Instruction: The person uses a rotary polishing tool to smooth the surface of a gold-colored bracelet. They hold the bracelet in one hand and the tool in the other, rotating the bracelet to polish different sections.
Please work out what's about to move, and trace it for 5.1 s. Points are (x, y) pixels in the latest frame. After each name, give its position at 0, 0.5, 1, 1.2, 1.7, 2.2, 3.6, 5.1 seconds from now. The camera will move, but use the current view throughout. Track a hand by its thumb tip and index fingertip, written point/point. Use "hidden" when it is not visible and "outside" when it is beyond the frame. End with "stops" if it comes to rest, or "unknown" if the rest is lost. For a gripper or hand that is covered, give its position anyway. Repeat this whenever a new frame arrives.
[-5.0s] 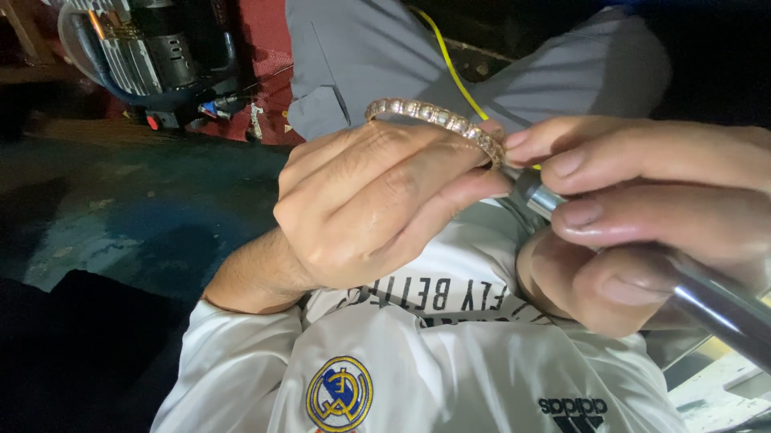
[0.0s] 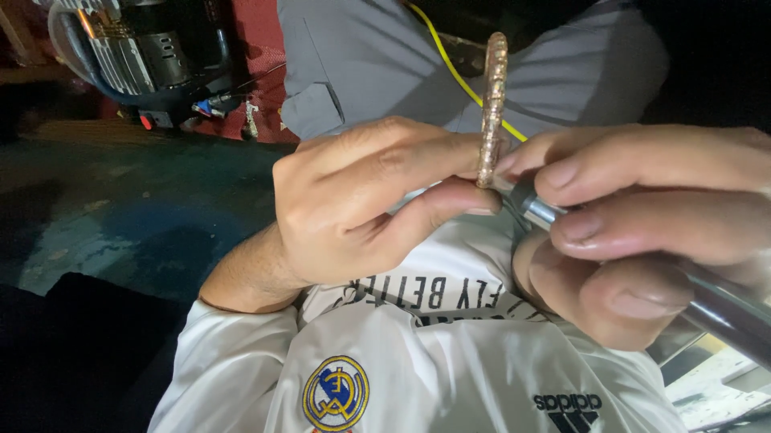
gold textured open bracelet: (493, 108) (466, 105) (440, 106) (435, 110) (457, 98) (474, 99) (477, 18) (520, 102)
silver rotary polishing tool: hidden hidden hidden (655, 261) (661, 259) (661, 263) outside (679, 299)
left hand: (486, 188)/(486, 166) (493, 192)/(480, 159) (498, 185)/(473, 155) (497, 184)/(468, 156) (488, 184)/(471, 154) (486, 187)/(476, 157) (450, 147)/(465, 109) (499, 197)/(506, 167)

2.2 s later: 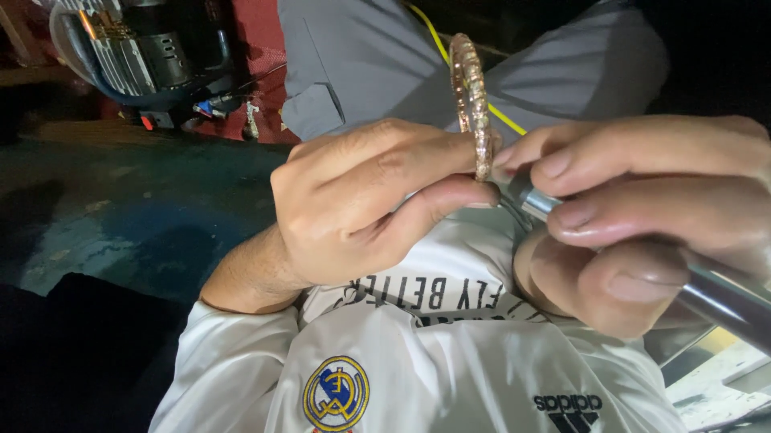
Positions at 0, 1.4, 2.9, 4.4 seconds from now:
gold textured open bracelet: (475, 102) (478, 21) (521, 106) (456, 122)
silver rotary polishing tool: (663, 267) outside (681, 302) (681, 287)
left hand: (487, 190)/(477, 160) (451, 151)/(466, 113) (500, 201)/(507, 170) (509, 201)/(494, 161)
right hand: outside/(710, 245) outside/(725, 159) (631, 290)/(573, 247) (612, 201)/(567, 150)

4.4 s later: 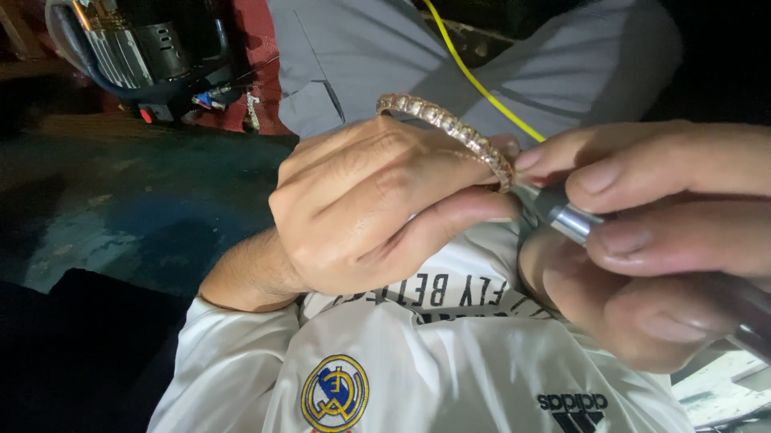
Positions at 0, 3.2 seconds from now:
gold textured open bracelet: (453, 125) (473, 101)
left hand: (508, 207)/(492, 165) (509, 190)/(492, 160)

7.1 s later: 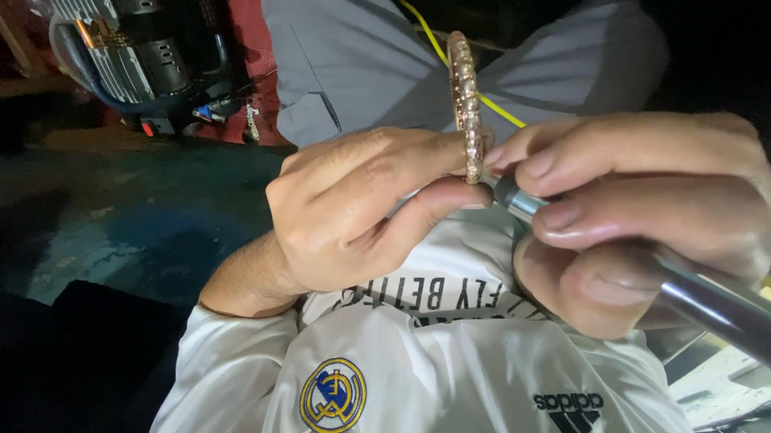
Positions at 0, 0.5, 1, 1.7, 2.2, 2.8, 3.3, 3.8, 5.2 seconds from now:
gold textured open bracelet: (467, 106) (457, 109) (467, 111) (437, 111) (506, 123) (595, 74) outside outside (500, 213)
silver rotary polishing tool: (651, 267) (667, 288) (707, 307) (735, 332) outside (762, 129) outside outside (718, 319)
left hand: (478, 191)/(464, 156) (479, 196)/(458, 160) (483, 199)/(480, 154) (480, 187)/(460, 153) (477, 183)/(479, 162) outside outside unknown
right hand: (591, 262)/(563, 205) (624, 272)/(559, 209) (693, 301)/(601, 221) (612, 287)/(535, 202) outside/(745, 128) (744, 34)/(746, 29) outside outside (643, 244)/(651, 227)

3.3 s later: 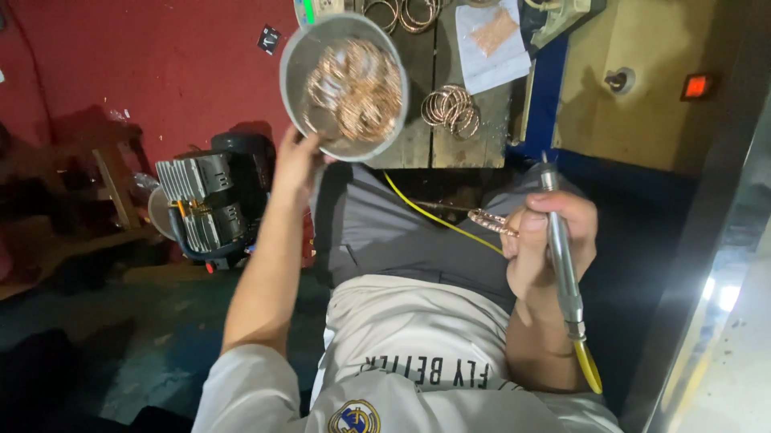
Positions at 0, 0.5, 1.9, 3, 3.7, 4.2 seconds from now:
gold textured open bracelet: (492, 223) (478, 209) (431, 357) (423, 396) outside outside
silver rotary polishing tool: (561, 250) (540, 238) (513, 412) outside outside outside
right hand: (531, 219)/(536, 209) (510, 206)/(511, 201) (469, 377)/(476, 369) outside outside outside

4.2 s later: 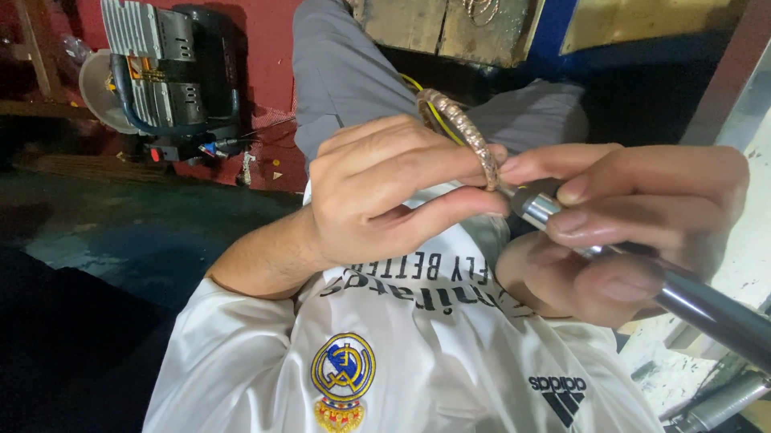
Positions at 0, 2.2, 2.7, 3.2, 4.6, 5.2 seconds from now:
gold textured open bracelet: (465, 130) (569, 65) (558, 59) (557, 77) (494, 71) (508, 95)
silver rotary polishing tool: (657, 277) (665, 66) (651, 56) (658, 74) (627, 157) (626, 226)
small bunch of gold bracelets: (481, 7) hidden hidden (406, 12) hidden hidden
right hand: (639, 269)/(579, 209) (653, 18)/(655, 31) (642, 17)/(640, 19) (650, 25)/(628, 28) (555, 174)/(607, 152) (587, 235)/(550, 184)

